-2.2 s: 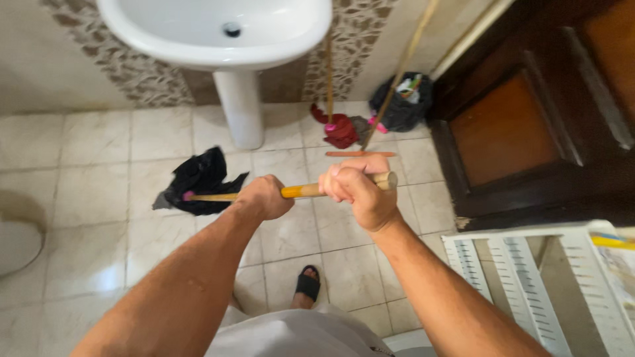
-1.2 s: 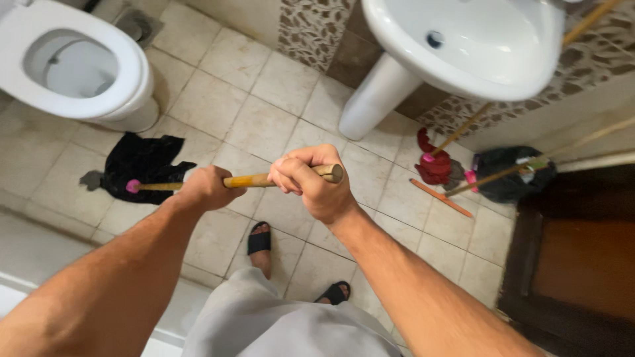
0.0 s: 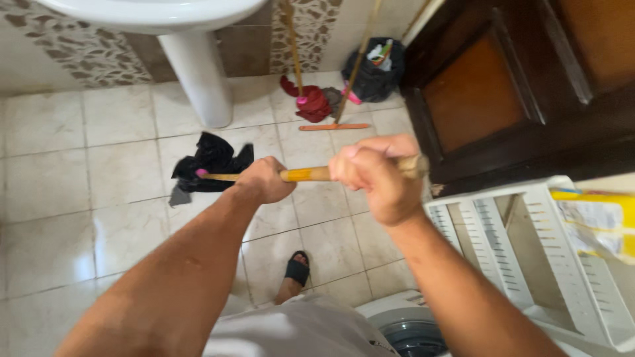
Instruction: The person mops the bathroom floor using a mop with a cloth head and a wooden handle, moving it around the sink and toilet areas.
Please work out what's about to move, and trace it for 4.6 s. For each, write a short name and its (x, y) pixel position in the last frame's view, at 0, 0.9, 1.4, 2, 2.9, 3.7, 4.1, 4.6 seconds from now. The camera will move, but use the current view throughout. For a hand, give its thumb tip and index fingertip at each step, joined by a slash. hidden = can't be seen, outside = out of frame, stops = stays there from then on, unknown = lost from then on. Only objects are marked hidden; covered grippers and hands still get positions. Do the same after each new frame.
wooden-handled mop with black cloth head: (292, 176) (87, 210) (309, 193) (368, 190) (111, 285) (304, 244) (368, 211) (282, 259)
left hand: (291, 182)/(285, 184) (119, 219)/(118, 217) (300, 193)/(294, 195) (349, 199)/(340, 192) (137, 280)/(133, 275) (290, 231)/(283, 229) (346, 200)/(337, 200) (272, 249)/(266, 248)
right hand: (355, 149)/(370, 187) (81, 172)/(120, 200) (386, 173)/(407, 205) (463, 155)/(481, 190) (123, 252)/(163, 266) (383, 240)/(404, 258) (471, 203)/(489, 228) (343, 244)/(371, 261)

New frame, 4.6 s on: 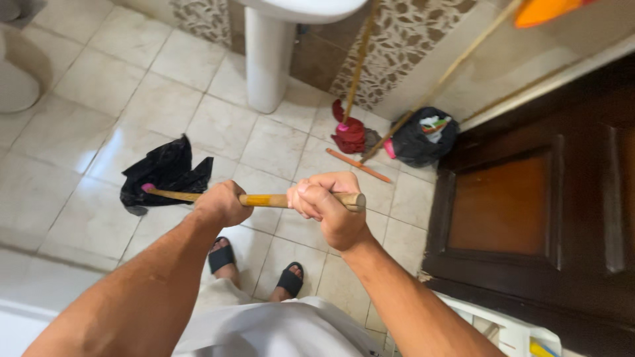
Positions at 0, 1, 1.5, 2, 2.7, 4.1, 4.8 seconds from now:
wooden-handled mop with black cloth head: (250, 200) (270, 222) (444, 210) (453, 209) (253, 156) outside outside
left hand: (249, 204)/(245, 202) (263, 224)/(260, 225) (407, 213)/(395, 208) (418, 214)/(408, 210) (266, 168)/(255, 156) (135, 8)/outside outside
right hand: (305, 184)/(324, 216) (346, 190)/(365, 220) (582, 201)/(584, 238) (574, 207)/(576, 239) (267, 162)/(283, 179) outside outside

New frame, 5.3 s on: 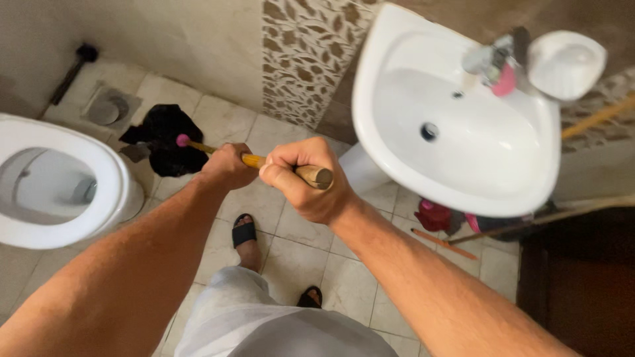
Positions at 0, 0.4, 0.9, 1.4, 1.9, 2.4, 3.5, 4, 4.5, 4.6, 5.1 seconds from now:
wooden-handled mop with black cloth head: (249, 160) (365, 197) (330, 144) (249, 70) (283, 134) (370, 248) outside outside outside (313, 337) (270, 218)
left hand: (264, 166)/(249, 161) (360, 198)/(349, 193) (320, 158)/(315, 153) (253, 94)/(249, 93) (281, 150)/(274, 144) (357, 238)/(350, 229) outside outside (292, 317)/(285, 313) (304, 300)/(297, 295) (267, 211)/(262, 207)
right hand: (267, 170)/(292, 189) (416, 215)/(436, 245) (365, 151)/(377, 168) (265, 48)/(264, 64) (305, 132)/(315, 156) (427, 298)/(426, 319) outside outside outside outside (299, 257)/(318, 278)

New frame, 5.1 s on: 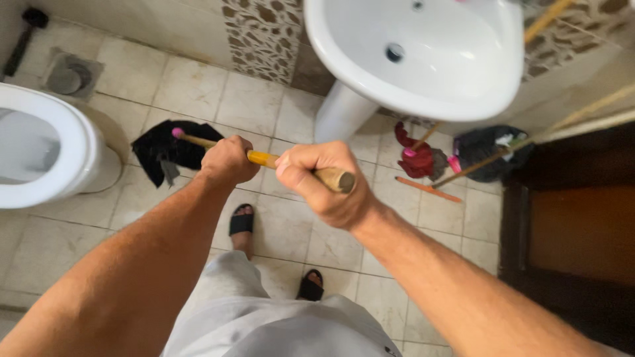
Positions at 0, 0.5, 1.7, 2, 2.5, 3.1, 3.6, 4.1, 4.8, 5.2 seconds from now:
wooden-handled mop with black cloth head: (257, 157) (154, 96) (408, 261) (376, 227) (221, 140) (239, 168) (423, 254) (411, 249) (291, 234) (413, 263)
left hand: (257, 161)/(251, 158) (183, 114)/(169, 107) (393, 252)/(381, 245) (363, 224)/(354, 217) (232, 147)/(228, 144) (246, 172)/(240, 171) (402, 243)/(393, 233) (382, 247)/(372, 232) (277, 235)/(272, 230) (383, 253)/(371, 242)
right hand: (282, 168)/(305, 192) (129, 90)/(166, 109) (509, 292)/(508, 345) (470, 248)/(463, 294) (223, 141)/(221, 159) (277, 156)/(283, 191) (515, 296)/(515, 333) (527, 265)/(525, 305) (351, 231)/(357, 265) (518, 281)/(525, 319)

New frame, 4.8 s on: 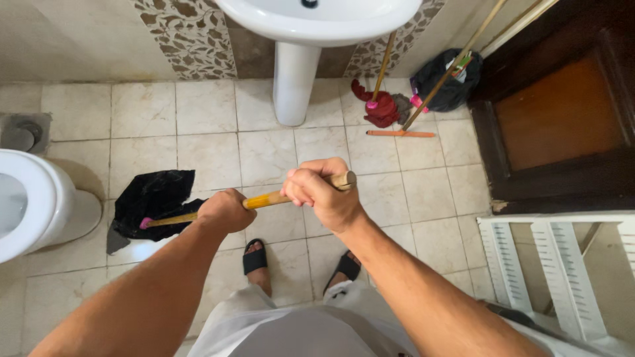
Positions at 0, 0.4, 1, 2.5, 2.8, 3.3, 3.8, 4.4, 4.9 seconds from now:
wooden-handled mop with black cloth head: (254, 202) (377, 191) (517, 186) (317, 237) (420, 221) (469, 197) (346, 241) (406, 289) (538, 251)
left hand: (251, 212)/(246, 210) (357, 197)/(344, 192) (481, 192)/(462, 183) (305, 231)/(296, 226) (395, 214)/(384, 212) (434, 191)/(423, 191) (333, 233)/(324, 228) (378, 270)/(368, 270) (485, 222)/(471, 228)
right hand: (295, 172)/(311, 202) (459, 163)/(477, 198) outside (368, 225)/(393, 244) (523, 219)/(544, 243) (603, 187)/(614, 220) (418, 221)/(443, 244) (491, 282)/(516, 293) outside

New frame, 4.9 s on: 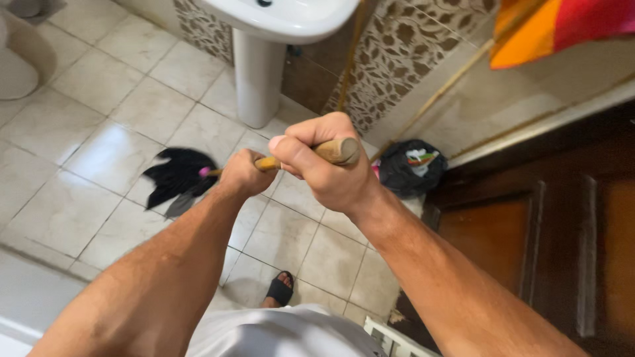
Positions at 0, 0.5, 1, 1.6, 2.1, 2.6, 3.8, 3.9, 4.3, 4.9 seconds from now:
wooden-handled mop with black cloth head: (265, 164) (246, 157) (126, 209) (257, 228) (278, 188) (202, 94) outside outside outside outside
left hand: (277, 167)/(267, 173) (258, 171)/(251, 167) (159, 206)/(155, 204) (265, 214)/(259, 220) (278, 193)/(270, 182) (214, 123)/(214, 108) outside outside outside outside
right hand: (278, 143)/(305, 175) (276, 88)/(297, 134) (100, 154)/(141, 192) (290, 223)/(318, 253) (297, 210)/(319, 222) (194, 101)/(217, 116) outside outside outside outside

